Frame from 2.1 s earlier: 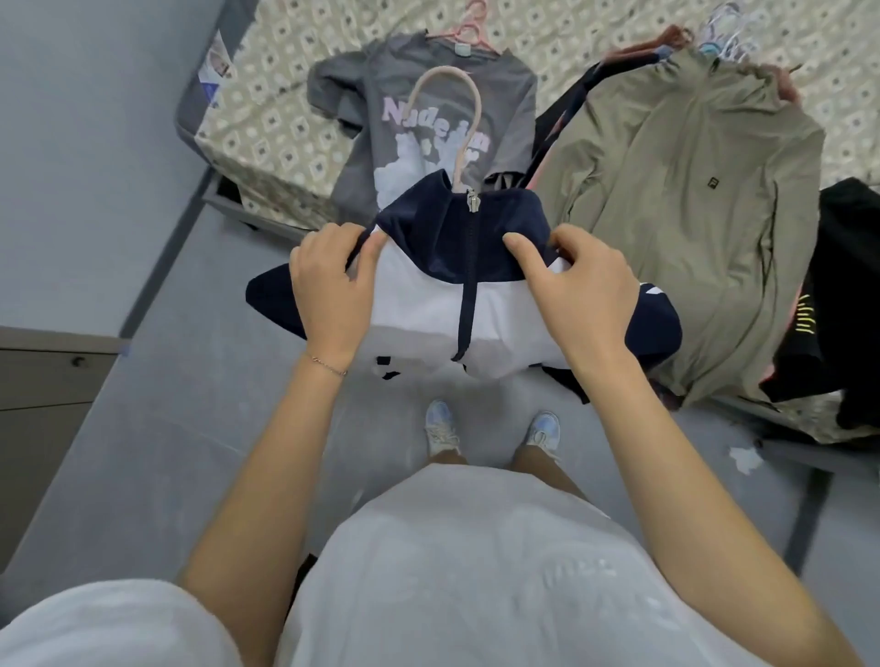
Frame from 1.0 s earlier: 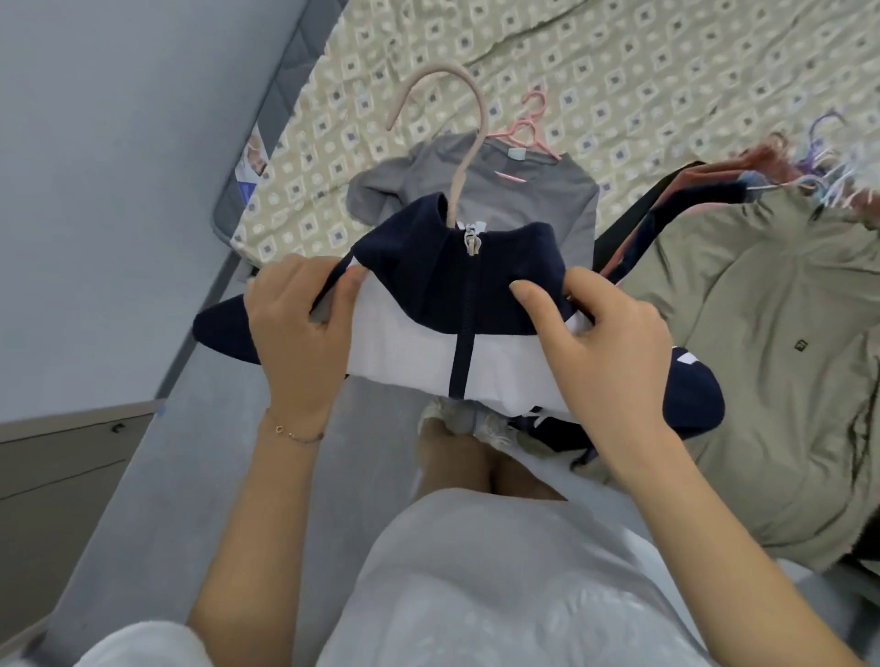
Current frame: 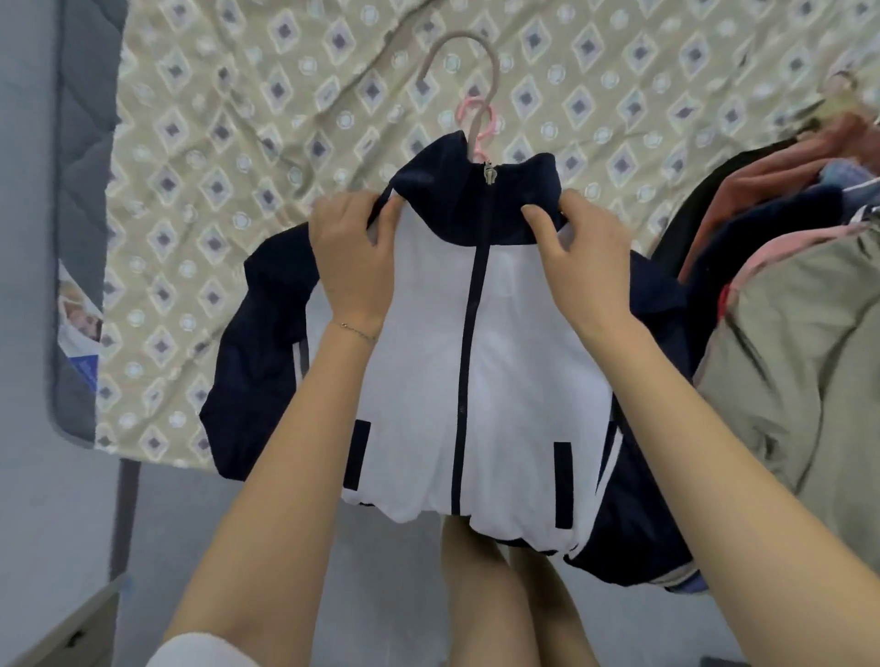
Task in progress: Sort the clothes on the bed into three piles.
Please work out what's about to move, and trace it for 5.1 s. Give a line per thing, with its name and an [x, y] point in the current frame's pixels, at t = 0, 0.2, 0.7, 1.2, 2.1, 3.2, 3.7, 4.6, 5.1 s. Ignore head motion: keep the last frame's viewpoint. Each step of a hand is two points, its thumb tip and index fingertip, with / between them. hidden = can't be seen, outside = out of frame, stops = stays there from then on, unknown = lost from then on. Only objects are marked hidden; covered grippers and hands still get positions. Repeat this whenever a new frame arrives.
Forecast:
navy and white track jacket: [467, 364] [466, 358] [463, 359] [435, 346] stops
olive green zip jacket: [818, 378] [818, 378] [818, 378] [818, 378] [818, 378] [877, 478] outside outside outside
left hand: [390, 193]/[385, 228] [403, 187]/[397, 215] [442, 223]/[429, 188] [667, 302]/[649, 251] [848, 286]/[832, 240] outside outside outside outside
right hand: [534, 203]/[561, 245] [530, 202]/[548, 227] [542, 246]/[567, 199] [746, 316]/[792, 257] outside outside outside unknown

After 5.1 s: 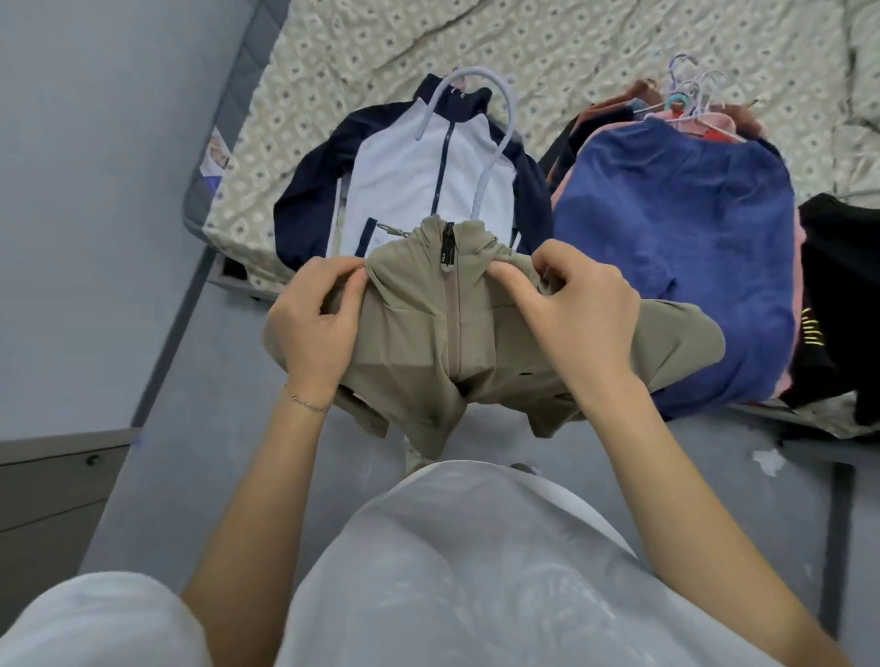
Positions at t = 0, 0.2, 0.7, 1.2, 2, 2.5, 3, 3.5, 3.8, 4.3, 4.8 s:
olive green zip jacket: [454, 337] [404, 293] [373, 168] [404, 156] [423, 170] [431, 183] [421, 198] stops
left hand: [349, 266]/[359, 269] [292, 217]/[302, 220] [254, 57]/[265, 65] [324, 48]/[329, 52] [389, 67]/[392, 72] [404, 74]/[406, 77] [443, 117]/[440, 98] [561, 140]/[550, 123] [614, 163]/[604, 138] [629, 138]/[630, 121] [647, 143]/[637, 150]
right hand: [493, 258]/[544, 290] [429, 214]/[480, 247] [392, 35]/[442, 79] [418, 38]/[449, 65] [450, 66]/[459, 75] [461, 79]/[464, 86] [476, 127]/[490, 107] [604, 138]/[620, 112] [665, 159]/[686, 131] [722, 154]/[741, 136] [749, 158]/[749, 163]

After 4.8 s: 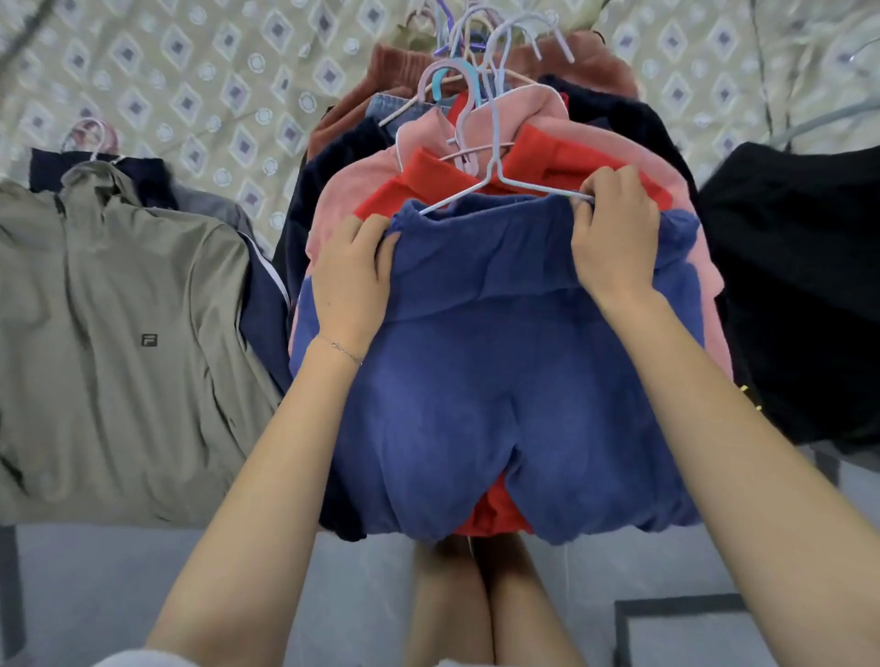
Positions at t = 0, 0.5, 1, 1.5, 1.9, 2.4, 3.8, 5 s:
blue pants: [502, 358] [510, 386] [594, 473] [778, 562] [854, 509] outside [834, 307] [812, 310]
left hand: [386, 231]/[383, 236] [380, 335]/[390, 299] [589, 625]/[586, 560] outside outside outside outside [813, 280]/[791, 236]
right hand: [584, 194]/[589, 196] [685, 302]/[672, 318] outside outside outside outside outside outside

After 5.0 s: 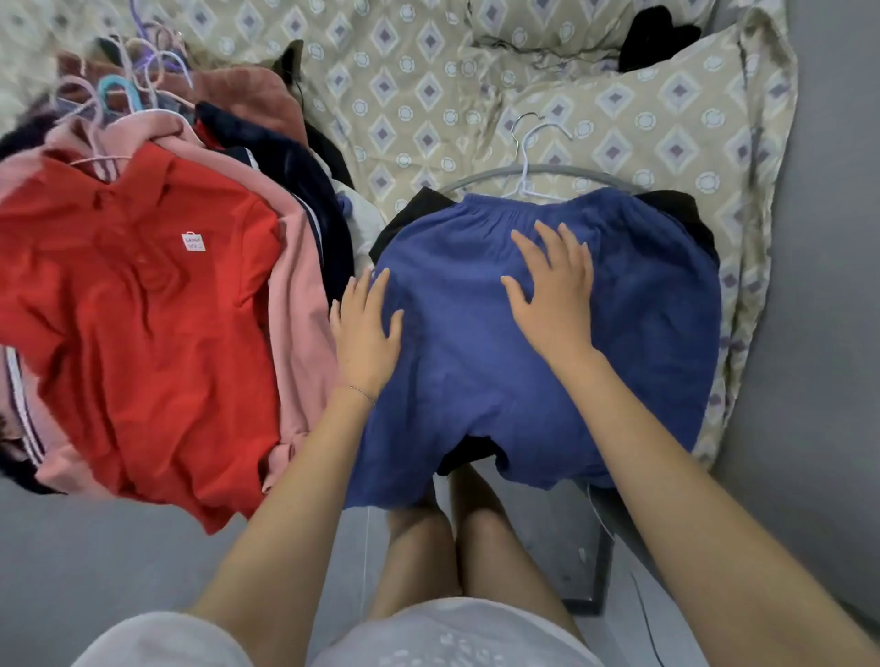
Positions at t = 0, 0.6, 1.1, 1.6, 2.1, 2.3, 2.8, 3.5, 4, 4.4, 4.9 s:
blue pants: [523, 344] [556, 326] [560, 332] [546, 328] stops
red polo shirt: [144, 323] [144, 323] [144, 323] [144, 323] [144, 323] [144, 323] [144, 323] [83, 339] outside outside outside
left hand: [397, 312]/[383, 273] [335, 467]/[339, 453] [397, 493]/[408, 476] [307, 456]/[314, 412] [91, 384]/[86, 349] [35, 349]/[26, 305] [54, 248]/[18, 198] outside outside outside outside
right hand: [509, 277]/[519, 237] [403, 457]/[413, 411] [437, 515]/[458, 472] [385, 468]/[401, 416] [191, 412]/[202, 358] [140, 391]/[159, 338] [121, 261]/[150, 194] [84, 195]/[158, 181] outside outside outside

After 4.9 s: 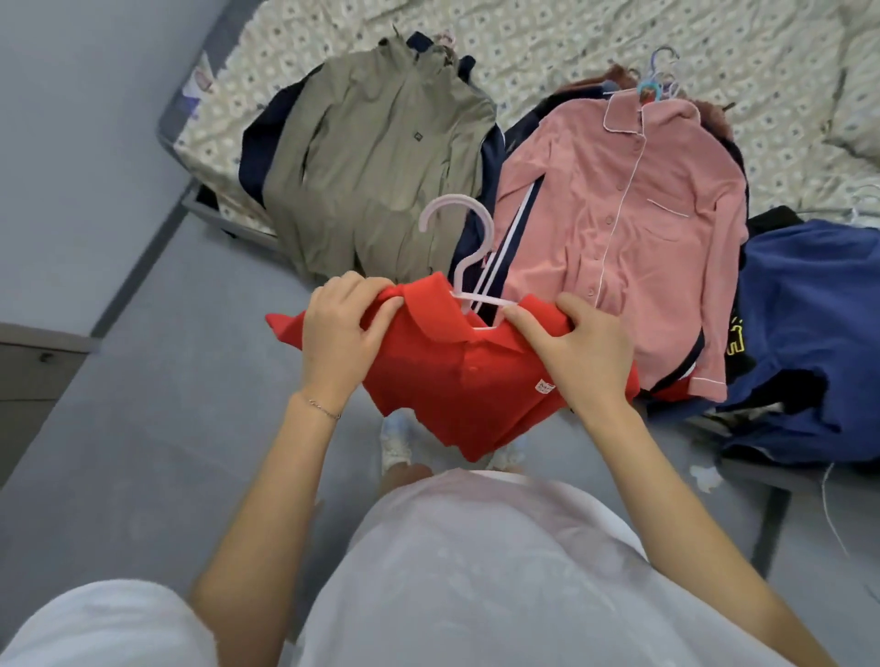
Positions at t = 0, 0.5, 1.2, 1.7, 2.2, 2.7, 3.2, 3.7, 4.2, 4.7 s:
red polo shirt: [461, 371] [323, 308] [325, 138] [364, 73] [395, 131] [401, 157] [398, 149] stops
pink pajama shirt: [626, 227] [626, 227] [626, 227] [626, 227] [626, 227] [626, 227] [626, 227] [626, 227] [626, 227] [607, 235]
left hand: [391, 291]/[386, 293] [226, 232]/[233, 237] [226, 27]/[238, 44] outside [378, 20]/[377, 30] [389, 47]/[388, 45] [457, 72]/[458, 49] [589, 137]/[585, 108] [603, 117]/[601, 100] [606, 106]/[596, 116]
right hand: [509, 302]/[569, 342] [341, 241]/[397, 279] [331, 31]/[386, 59] outside [427, 18]/[439, 31] [435, 64]/[456, 55] [493, 100]/[518, 81] [644, 150]/[675, 124] [662, 145]/[693, 123] [676, 129]/[695, 130]

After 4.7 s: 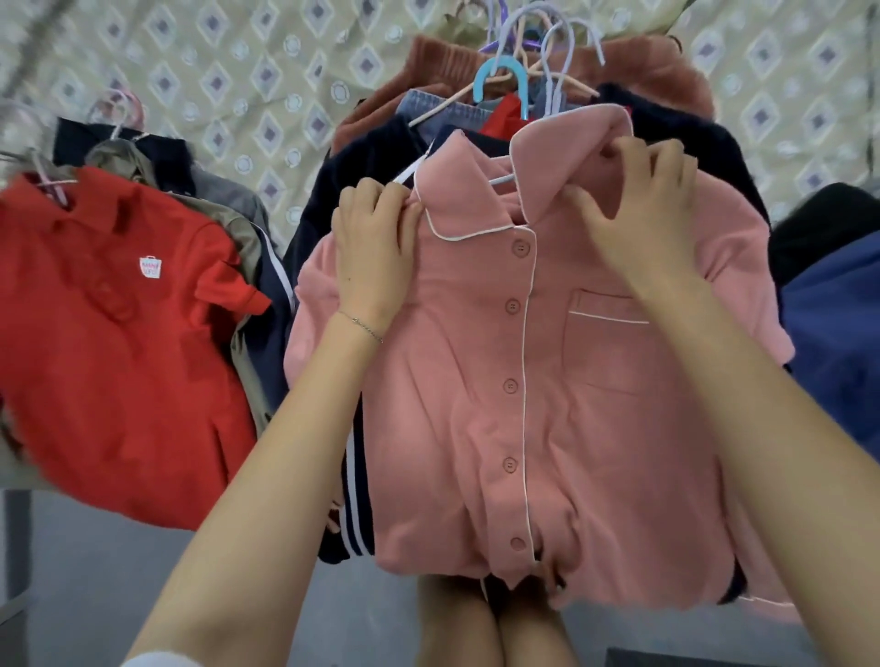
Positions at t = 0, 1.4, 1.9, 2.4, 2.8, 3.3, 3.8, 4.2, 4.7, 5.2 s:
pink pajama shirt: [523, 364] outside outside outside outside outside outside outside [74, 411] [171, 368]
left hand: [406, 199]/[402, 213] outside outside outside outside outside outside outside outside outside/[3, 245]

